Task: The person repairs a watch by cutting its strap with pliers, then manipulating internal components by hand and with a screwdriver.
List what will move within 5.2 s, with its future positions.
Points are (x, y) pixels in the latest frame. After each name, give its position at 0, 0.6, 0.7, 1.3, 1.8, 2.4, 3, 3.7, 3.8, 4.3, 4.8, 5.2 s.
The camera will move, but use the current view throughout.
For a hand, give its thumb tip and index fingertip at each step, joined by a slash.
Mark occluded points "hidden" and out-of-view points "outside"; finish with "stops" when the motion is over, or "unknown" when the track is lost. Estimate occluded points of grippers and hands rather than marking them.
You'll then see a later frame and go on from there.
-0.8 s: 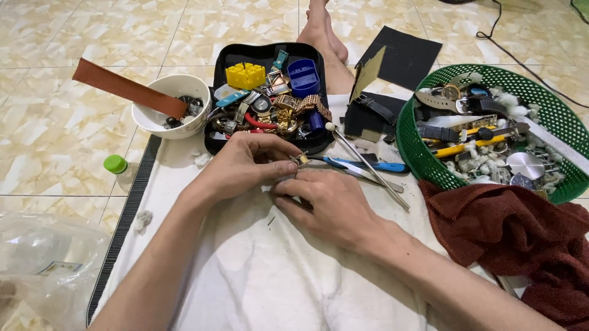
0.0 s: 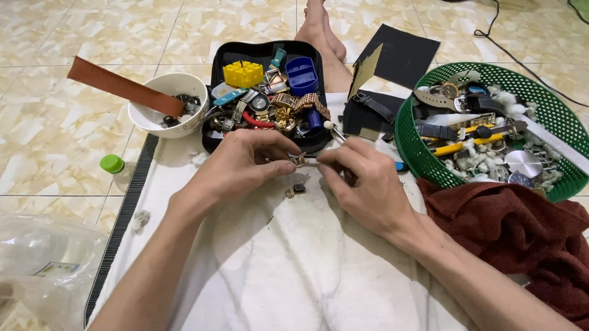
yellow watch band holder block: (244, 74) (244, 74) (244, 74) (234, 68) (237, 69) (297, 197) (293, 181) stops
small gold metal-band watch: (300, 161) (298, 160) (298, 162) (293, 162) (295, 163) (290, 152) (283, 146) (278, 160) (278, 160) (277, 169) (274, 175) (275, 176)
left hand: (296, 171)/(302, 153) (296, 171)/(298, 158) (295, 171)/(299, 157) (290, 171)/(290, 159) (291, 173)/(291, 159) (284, 159)/(286, 152) (275, 145)/(282, 138) (273, 149)/(277, 165) (274, 151)/(279, 167) (283, 162)/(276, 169) (283, 174)/(270, 170) (281, 177)/(267, 177)
right hand: (324, 164)/(317, 159) (305, 142)/(293, 138) (305, 138)/(293, 132) (240, 83)/(240, 60) (242, 86)/(246, 74) (306, 216)/(305, 179) (308, 203)/(296, 167) (296, 159)/(290, 154) (297, 161)/(291, 155) (296, 169)/(293, 167) (298, 174)/(294, 172) (298, 175)/(296, 172)

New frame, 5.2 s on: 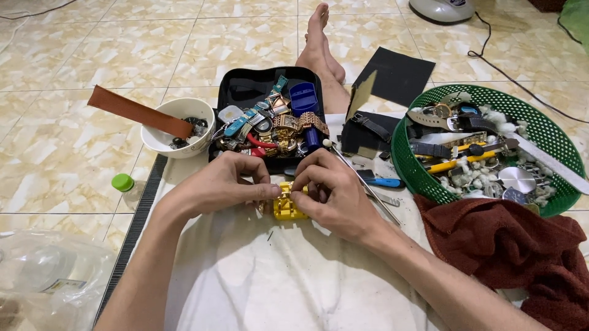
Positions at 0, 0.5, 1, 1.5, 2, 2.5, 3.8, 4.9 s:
small metal watchmaker's hammer: (360, 179) (360, 179) (360, 179) (360, 179) (360, 179) (351, 170) (369, 156) (375, 166)
left hand: (282, 195)/(269, 196) (281, 198)/(268, 198) (285, 199)/(273, 197) (283, 200)/(273, 196) (281, 199)/(275, 197) (279, 200)/(274, 197) (242, 160)/(252, 145) (239, 175)/(246, 176)
right hand: (298, 194)/(296, 191) (296, 195)/(295, 192) (296, 196)/(297, 193) (301, 195)/(297, 191) (324, 176)/(319, 175) (359, 178)/(359, 172) (383, 177)/(371, 178) (377, 179)/(372, 167)

